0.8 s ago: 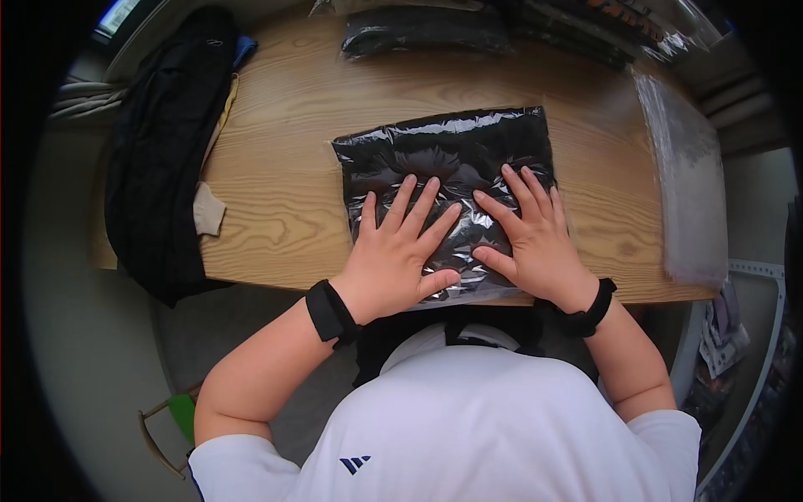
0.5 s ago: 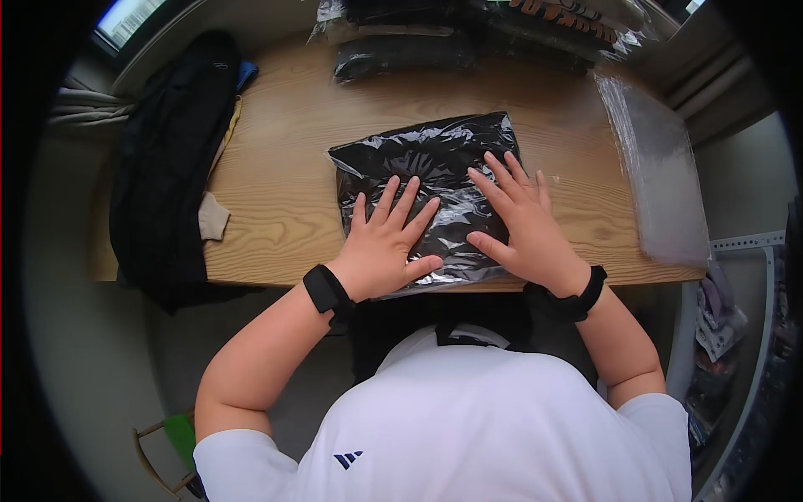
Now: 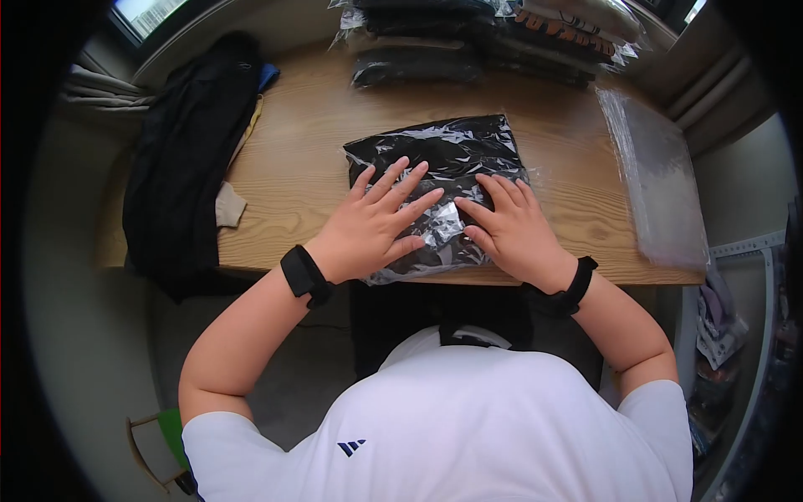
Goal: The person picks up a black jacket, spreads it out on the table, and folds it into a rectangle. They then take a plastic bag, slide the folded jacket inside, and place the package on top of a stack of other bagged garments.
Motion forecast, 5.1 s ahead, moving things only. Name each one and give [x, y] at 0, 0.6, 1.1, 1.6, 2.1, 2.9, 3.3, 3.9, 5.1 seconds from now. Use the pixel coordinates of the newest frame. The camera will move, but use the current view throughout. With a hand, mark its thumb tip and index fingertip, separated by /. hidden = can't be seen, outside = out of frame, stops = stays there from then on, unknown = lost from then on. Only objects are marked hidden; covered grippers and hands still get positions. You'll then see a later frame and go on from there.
black jacket in clear plastic bag: [439, 195] [431, 187] [431, 191] [433, 195] [436, 188] [404, 131] [413, 142] [425, 211] outside
left hand: [418, 238]/[433, 184] [416, 249]/[430, 196] [417, 251]/[429, 195] [368, 215]/[398, 178] [381, 268]/[396, 232] [267, 186]/[291, 120] [321, 174]/[320, 157] [346, 226]/[327, 182] outside
right hand: [470, 232]/[465, 198] [472, 229]/[451, 195] [476, 228]/[453, 193] [476, 251]/[465, 222] [491, 253]/[489, 215] [513, 123]/[508, 111] [527, 92]/[511, 95] [506, 218]/[514, 168] outside

